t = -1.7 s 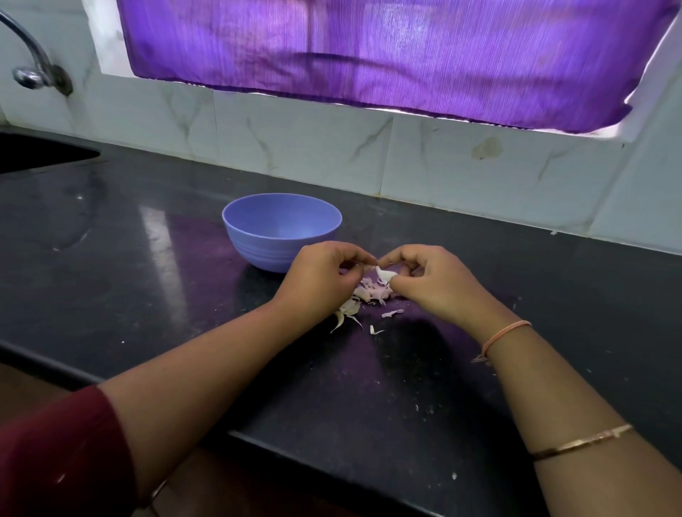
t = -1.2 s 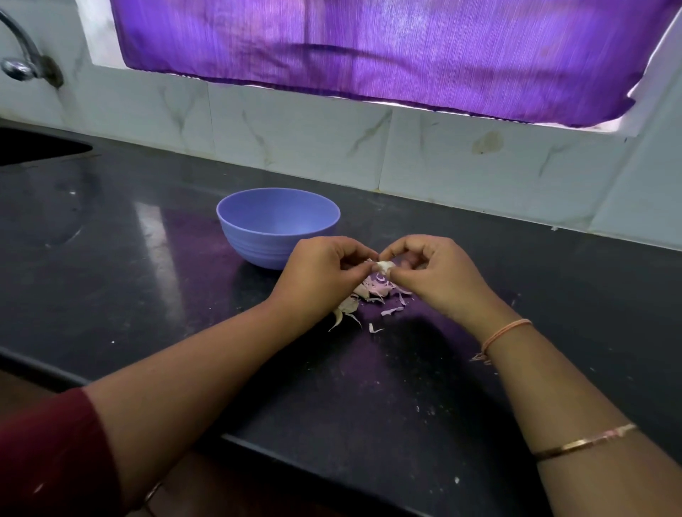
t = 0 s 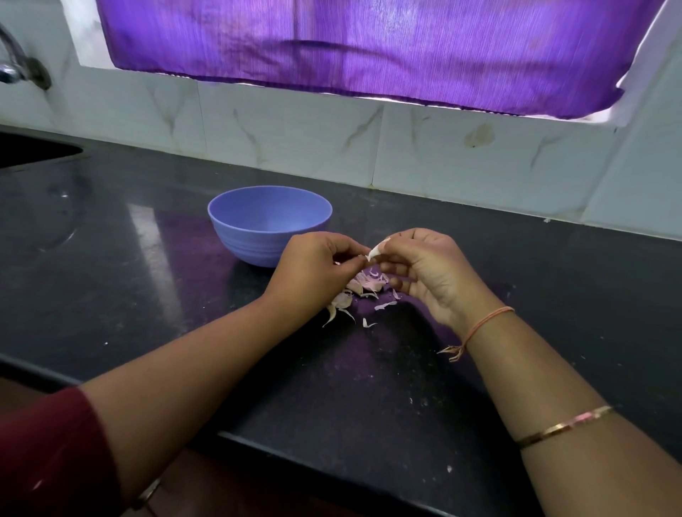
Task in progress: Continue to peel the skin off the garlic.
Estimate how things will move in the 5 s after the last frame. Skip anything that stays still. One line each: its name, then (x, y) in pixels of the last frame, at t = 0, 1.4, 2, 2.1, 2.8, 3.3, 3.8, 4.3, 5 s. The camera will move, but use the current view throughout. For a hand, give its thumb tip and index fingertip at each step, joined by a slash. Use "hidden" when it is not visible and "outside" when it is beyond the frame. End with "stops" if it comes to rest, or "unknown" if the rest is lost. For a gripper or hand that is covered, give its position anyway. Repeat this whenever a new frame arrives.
small pale garlic clove: (377, 250) (383, 255) (380, 252) (379, 254) (366, 252) (367, 248) (377, 227) (379, 237) (370, 246)
left hand: (364, 255)/(372, 248) (361, 256)/(374, 252) (369, 253)/(374, 254) (368, 253)/(373, 256) (359, 251)/(361, 261) (356, 249)/(357, 260) (352, 250)/(352, 260) (357, 244)/(345, 273) (363, 244)/(369, 246)
right hand: (376, 250)/(378, 245) (389, 252)/(383, 251) (384, 253)/(377, 252) (384, 256)/(377, 256) (373, 242)/(366, 245) (362, 256)/(360, 231) (374, 232)/(369, 225) (384, 235)/(366, 230) (372, 247)/(369, 244)

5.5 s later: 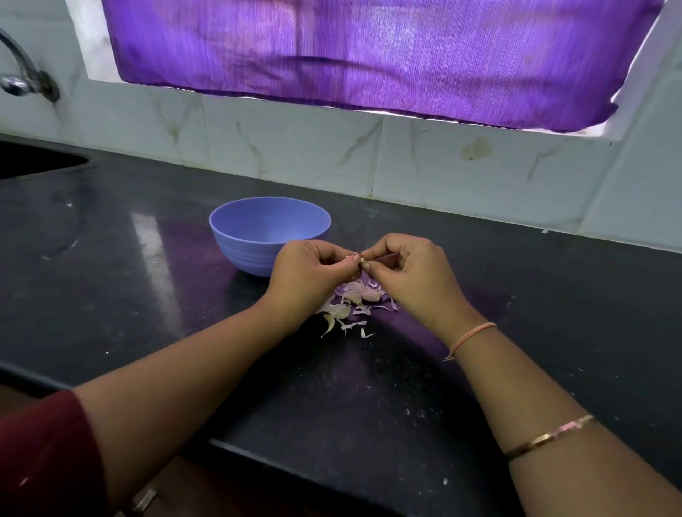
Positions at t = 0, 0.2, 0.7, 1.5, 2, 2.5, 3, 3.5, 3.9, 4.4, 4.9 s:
small pale garlic clove: (361, 260) (360, 260) (366, 249) (371, 240) (373, 248) (369, 252) (370, 260) (362, 260) (373, 249) (368, 257) (365, 258)
left hand: (357, 258)/(362, 262) (353, 254)/(360, 257) (354, 253)/(359, 262) (348, 258)/(352, 270) (356, 252)/(351, 276) (358, 250)/(364, 245) (362, 254)/(368, 255) (354, 252)/(363, 257) (354, 249)/(359, 254) (360, 254)/(364, 256) (357, 254)/(363, 258)
right hand: (364, 263)/(359, 260) (361, 264)/(359, 259) (369, 249)/(362, 248) (378, 239)/(369, 234) (377, 245)/(370, 239) (367, 262)/(366, 247) (371, 262)/(369, 256) (365, 264)/(359, 259) (373, 252)/(370, 245) (370, 257)/(360, 251) (363, 258)/(360, 256)

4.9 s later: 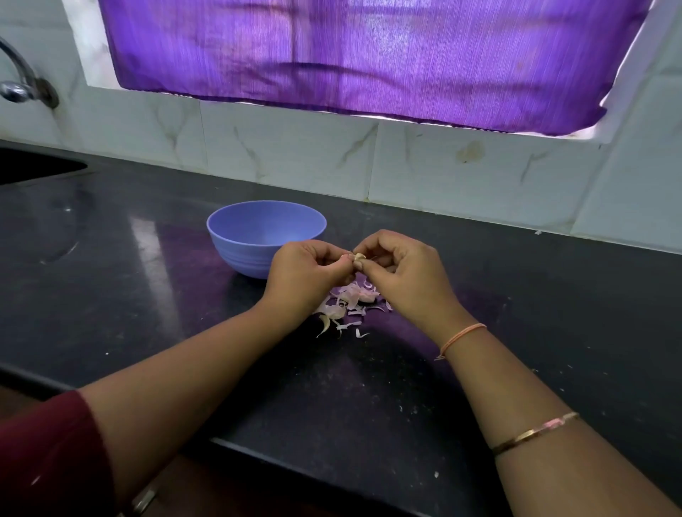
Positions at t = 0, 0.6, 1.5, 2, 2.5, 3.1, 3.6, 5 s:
small pale garlic clove: (359, 260) (373, 234) (367, 257) (365, 263) (360, 261) (361, 254) (365, 255) (364, 263)
left hand: (351, 256)/(357, 260) (346, 265)/(347, 278) (355, 256)/(364, 254) (356, 258)/(362, 267) (353, 254)/(359, 261) (348, 246)/(358, 248) (355, 253)/(363, 254) (357, 260)/(363, 264)
right hand: (357, 260)/(354, 258) (375, 234)/(369, 226) (358, 261)/(370, 257) (358, 262)/(371, 264) (357, 262)/(370, 263) (366, 260)/(366, 254) (366, 260)/(366, 250) (365, 265)/(365, 262)

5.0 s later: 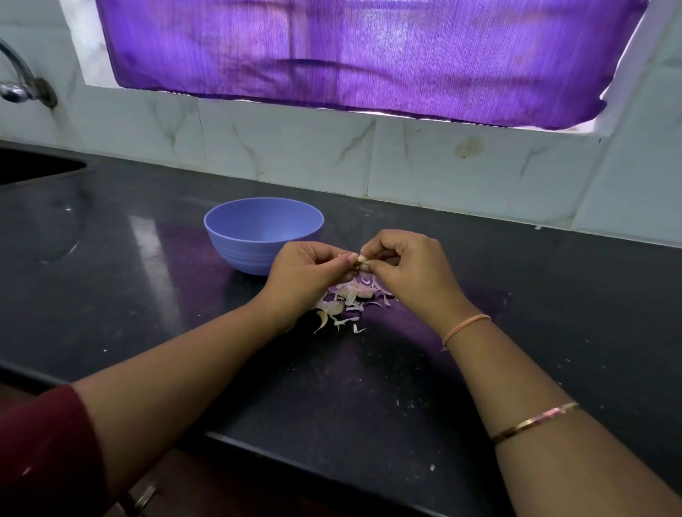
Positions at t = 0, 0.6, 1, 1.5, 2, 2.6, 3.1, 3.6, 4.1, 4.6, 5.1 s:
small pale garlic clove: (361, 259) (360, 254) (360, 252) (358, 255) (363, 241) (367, 249) (368, 249) (362, 249) (354, 259) (366, 254) (361, 253)
right hand: (363, 261)/(363, 258) (356, 258)/(364, 255) (356, 255)/(368, 254) (351, 262)/(366, 258) (359, 254)/(359, 241) (370, 251)/(363, 244) (369, 250)/(364, 234) (365, 255)/(366, 247) (357, 257)/(362, 257) (371, 246)/(365, 245) (359, 262)/(358, 248)

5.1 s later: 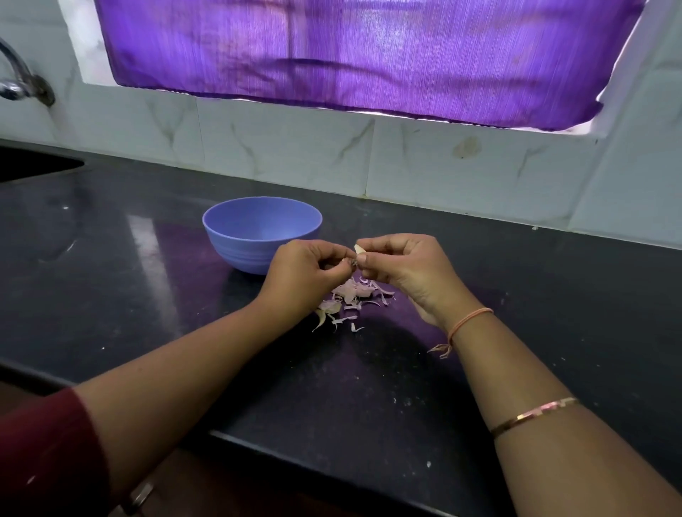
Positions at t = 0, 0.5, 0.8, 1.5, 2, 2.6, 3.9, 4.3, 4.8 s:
left hand: (352, 259)/(356, 253) (338, 247)/(346, 248) (352, 250)/(344, 260) (353, 257)/(359, 258) (352, 255)/(355, 261) (346, 251)/(351, 253) (346, 250)/(351, 250) (343, 248)/(348, 250) (354, 255)/(358, 250)
right hand: (358, 261)/(356, 247) (367, 265)/(356, 248) (368, 256)/(361, 245) (360, 263)/(354, 247) (362, 262)/(353, 248) (352, 270)/(350, 246) (350, 260)/(349, 245) (367, 253)/(363, 231) (367, 254)/(360, 239)

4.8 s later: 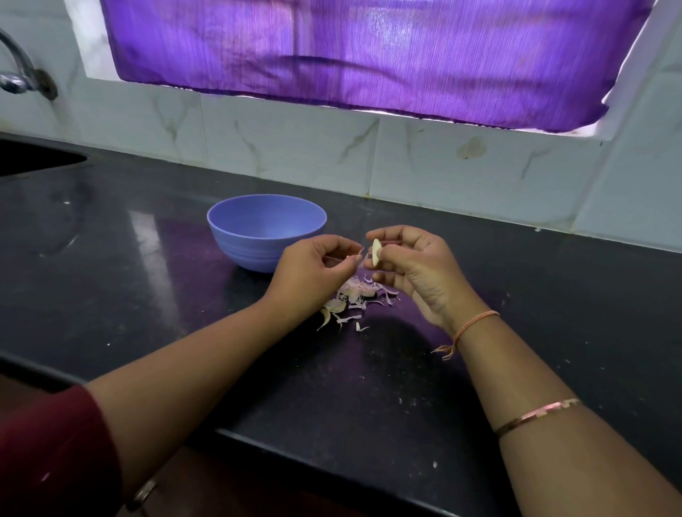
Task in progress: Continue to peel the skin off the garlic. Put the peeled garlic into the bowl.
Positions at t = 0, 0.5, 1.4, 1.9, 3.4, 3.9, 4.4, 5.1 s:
small pale garlic clove: (376, 252) (363, 251) (332, 204) hidden hidden hidden hidden hidden
papery pinkish-white garlic piece: hidden hidden hidden hidden hidden (363, 290) (375, 267) (374, 287)
left hand: (359, 254)/(364, 250) (354, 251)/(357, 262) (351, 257)/(347, 273) (348, 257)/(335, 280) (350, 256)/(337, 277) (352, 275)/(336, 275) (337, 270)/(352, 266) (335, 267)/(350, 266)
right hand: (372, 254)/(366, 239) (363, 252)/(360, 238) (330, 209)/(342, 207) (318, 211)/(311, 197) (367, 268)/(364, 263) (361, 293)/(356, 286) (377, 267)/(367, 263) (376, 258)/(366, 259)

